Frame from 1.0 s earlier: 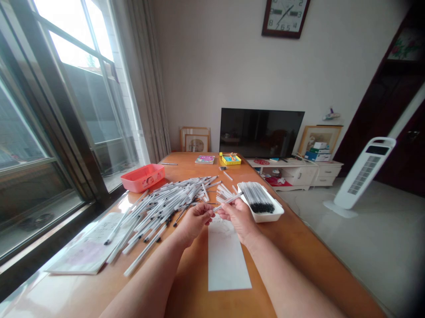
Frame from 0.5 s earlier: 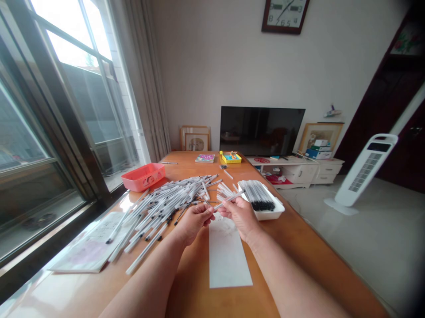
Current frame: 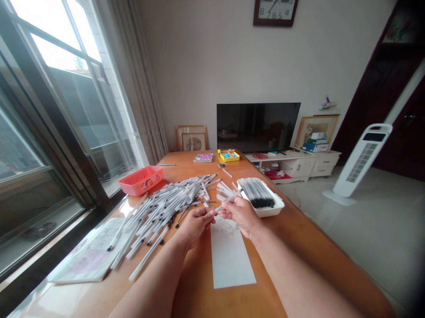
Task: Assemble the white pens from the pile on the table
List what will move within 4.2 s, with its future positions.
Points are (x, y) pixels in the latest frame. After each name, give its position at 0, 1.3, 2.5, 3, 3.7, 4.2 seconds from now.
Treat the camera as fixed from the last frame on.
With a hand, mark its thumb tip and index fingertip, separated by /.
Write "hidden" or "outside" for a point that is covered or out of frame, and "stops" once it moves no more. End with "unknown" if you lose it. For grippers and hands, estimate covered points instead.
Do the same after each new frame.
white pen with black tip: (226, 202) (225, 201) (252, 185) (261, 177) (260, 182) (254, 188)
left hand: (216, 210)/(215, 219) (214, 207)/(214, 216) (215, 205)/(217, 210) (216, 208)/(218, 210) (220, 213)/(220, 216) (219, 213)/(220, 216)
right hand: (221, 202)/(224, 203) (236, 189)/(233, 194) (264, 181)/(264, 183) (271, 184)/(273, 184) (265, 189)/(265, 187) (262, 193)/(261, 192)

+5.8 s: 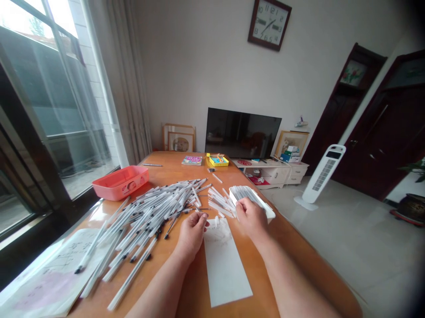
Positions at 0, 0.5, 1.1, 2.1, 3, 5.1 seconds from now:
left hand: (209, 214)/(209, 220) (208, 218)/(209, 222) (205, 216)/(207, 220) (198, 211)/(200, 214) (208, 224)/(210, 226) (205, 222)/(207, 227)
right hand: (240, 204)/(239, 208) (229, 212)/(226, 213) (216, 205)/(214, 197) (208, 200)/(214, 197) (194, 209)/(192, 211) unknown

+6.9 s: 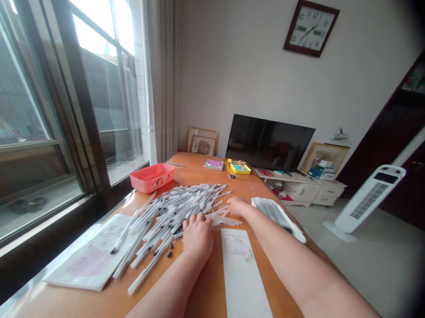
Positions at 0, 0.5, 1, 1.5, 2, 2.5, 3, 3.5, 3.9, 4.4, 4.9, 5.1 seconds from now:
translucent white pen barrel: hidden hidden hidden hidden hidden (245, 212) (252, 209) (245, 212) (240, 216) (228, 229) stops
left hand: (211, 228)/(212, 231) (209, 232)/(212, 222) (214, 234)/(219, 221) (217, 232)/(224, 231) (215, 229)/(219, 222) (217, 233)/(222, 232) (227, 228)/(231, 228) (229, 227)/(232, 227) (219, 220)/(210, 201) (203, 211)/(195, 208) (206, 213)/(199, 209) (209, 213)/(205, 212)

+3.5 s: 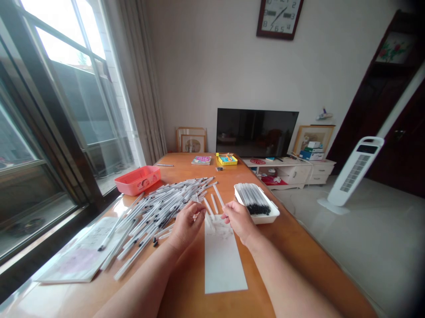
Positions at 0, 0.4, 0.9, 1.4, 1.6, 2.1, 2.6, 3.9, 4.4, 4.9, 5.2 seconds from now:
translucent white pen barrel: (219, 197) (214, 201) (204, 214) (204, 214) (204, 214) (202, 212) (202, 210) (203, 211) (205, 215) (207, 210) (208, 210)
left hand: (203, 212)/(207, 212) (196, 208)/(188, 192) (180, 202)/(173, 201) (183, 203)/(177, 201) (186, 203)/(182, 203) (191, 201)/(197, 201) (202, 207)/(207, 207) (200, 210)/(202, 208) (170, 213)/(174, 211) (178, 214)/(181, 211) (184, 217)/(188, 212)
right hand: (224, 207)/(223, 211) (220, 209)/(220, 215) (215, 226)/(215, 231) (213, 227)/(213, 232) (212, 226)/(213, 232) (211, 220)/(211, 224) (211, 218)/(212, 223) (209, 225)/(210, 229) (212, 222)/(214, 227) stops

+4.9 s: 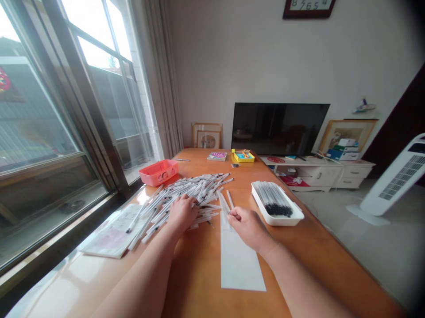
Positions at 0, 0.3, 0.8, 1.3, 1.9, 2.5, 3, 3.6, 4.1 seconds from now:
translucent white pen barrel: (224, 205) (225, 206) (226, 208) (226, 207) (226, 208) (223, 208) (219, 212) stops
left hand: (195, 207)/(198, 203) (201, 210)/(204, 205) (188, 205)/(191, 199) (187, 214)/(192, 211) (191, 210)/(193, 212) (202, 206)/(201, 204) (204, 200)/(205, 198) (206, 203)/(206, 200) (208, 204)/(208, 201)

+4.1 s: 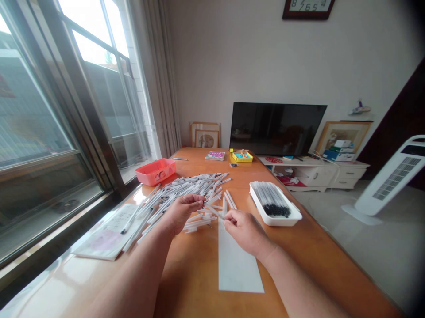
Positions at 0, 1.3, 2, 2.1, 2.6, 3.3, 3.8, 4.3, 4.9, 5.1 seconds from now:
left hand: (206, 204)/(206, 201) (204, 196)/(202, 199) stops
right hand: (227, 222)/(227, 228) (225, 213)/(225, 224) (225, 213)/(225, 222) (225, 213)/(225, 223) (224, 212)/(223, 223) (224, 210)/(222, 222) stops

